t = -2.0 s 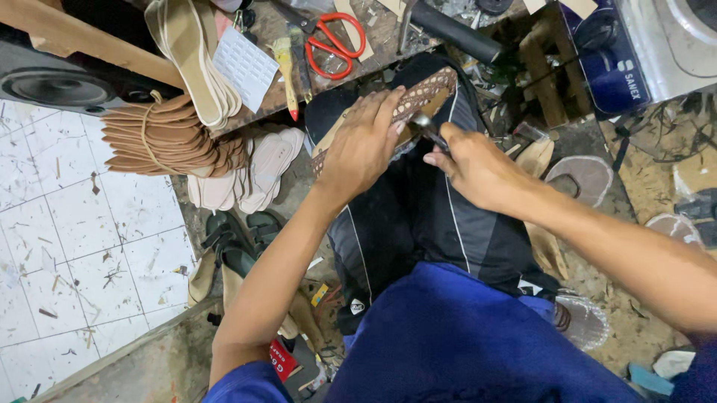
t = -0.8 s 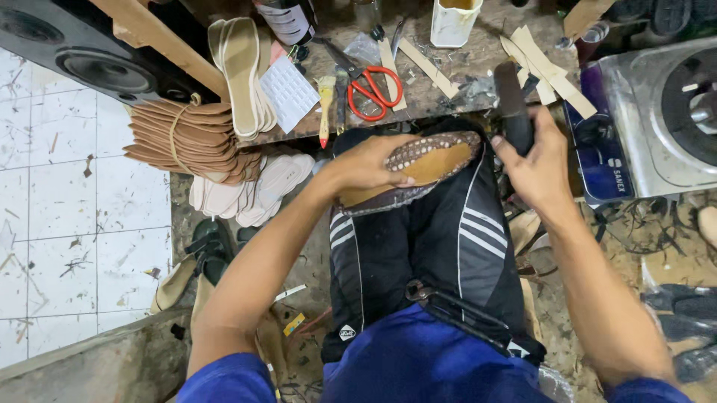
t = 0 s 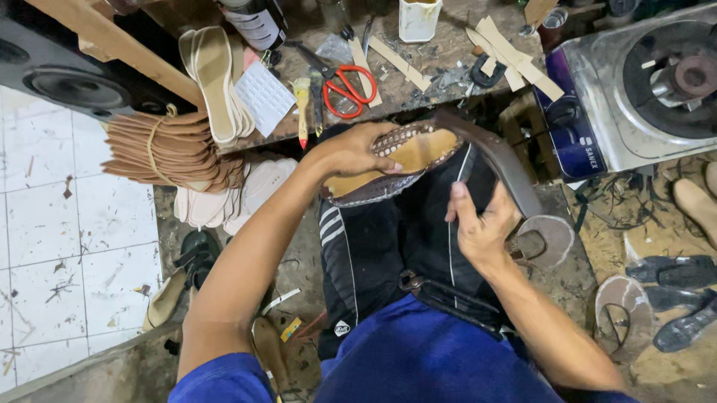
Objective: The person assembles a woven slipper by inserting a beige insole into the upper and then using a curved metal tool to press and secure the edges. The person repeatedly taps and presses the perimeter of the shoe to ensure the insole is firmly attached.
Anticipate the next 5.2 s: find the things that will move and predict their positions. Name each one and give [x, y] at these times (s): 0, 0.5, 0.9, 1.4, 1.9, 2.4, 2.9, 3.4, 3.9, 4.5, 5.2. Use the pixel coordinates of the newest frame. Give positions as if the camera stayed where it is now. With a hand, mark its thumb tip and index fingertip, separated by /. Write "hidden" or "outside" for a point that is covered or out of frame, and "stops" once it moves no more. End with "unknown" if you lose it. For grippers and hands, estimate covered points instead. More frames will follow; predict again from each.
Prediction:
brown woven slipper on a shoe last: [392, 162] [392, 154] [395, 151] [392, 149] [390, 151] [389, 157] [391, 173] [377, 171] [388, 157] [386, 161] [381, 160]
curved metal hammer with black handle: [493, 166] [443, 167] [429, 189] [437, 187] [495, 162] [508, 93] [440, 76] [447, 92] stops
metal lasting pliers: [450, 300] [450, 300] [450, 300] [450, 300] [450, 300] [450, 300] [450, 300] [450, 300] [434, 293] [427, 213] [403, 200]
left hand: [398, 172]/[403, 136] [360, 175]/[352, 145] [359, 173]/[352, 145] [360, 169]/[349, 139] [358, 175]/[346, 145] [356, 191]/[340, 156] [365, 217]/[320, 180] [365, 209]/[314, 174] [373, 185]/[362, 149] [379, 183]/[381, 156] [376, 184]/[376, 152]
right hand: [458, 183]/[462, 178] [425, 192]/[426, 181] [407, 195]/[413, 202] [416, 193]/[419, 192] [466, 168]/[461, 169] [488, 123]/[488, 132] [454, 90]/[462, 71] [401, 192]/[386, 141] [424, 302]/[433, 282] [419, 231]/[417, 223] [397, 212]/[409, 205]

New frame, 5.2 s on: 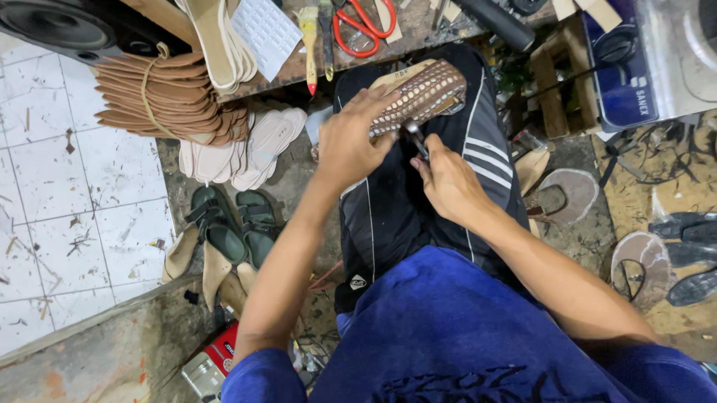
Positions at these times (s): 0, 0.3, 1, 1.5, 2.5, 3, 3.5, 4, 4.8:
metal lasting pliers: [423, 150] [420, 141] [446, 121] [457, 151] [397, 170] [388, 175] [386, 179] [394, 172] [427, 160]
left hand: [395, 131]/[396, 93] [401, 113]/[397, 75] [414, 105]/[413, 64] [431, 93]/[428, 55] [369, 168]/[373, 122] [367, 168]/[368, 119] [359, 158]/[363, 128] [364, 154]/[369, 121] [381, 149]/[376, 113]
right hand: [417, 163]/[430, 155] [430, 158]/[435, 143] [461, 143]/[463, 126] [451, 169]/[460, 159] [391, 186]/[403, 174] [395, 187]/[401, 175] [397, 199]/[405, 188] [410, 187]/[413, 176] [420, 175]/[429, 167]

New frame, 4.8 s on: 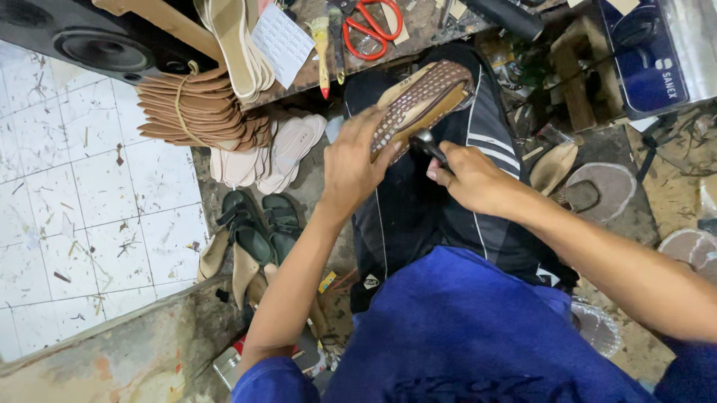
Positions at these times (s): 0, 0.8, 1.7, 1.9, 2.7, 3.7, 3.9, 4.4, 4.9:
metal lasting pliers: [437, 154] [433, 146] [444, 126] [454, 117] [478, 128] [405, 166] [394, 168] [403, 160] [410, 153]
left hand: [390, 145]/[383, 111] [402, 139]/[403, 104] [418, 111]/[412, 74] [424, 111]/[420, 70] [426, 118]/[423, 63] [380, 167]/[378, 123] [374, 168]/[374, 122] [374, 148]/[376, 117] [384, 140]/[383, 105]
right hand: [431, 170]/[440, 162] [428, 166]/[441, 159] [462, 145]/[462, 133] [470, 144]/[474, 127] [461, 130]/[479, 116] [396, 180]/[412, 172] [397, 186]/[409, 174] [409, 178]/[420, 170] [413, 170]/[426, 164]

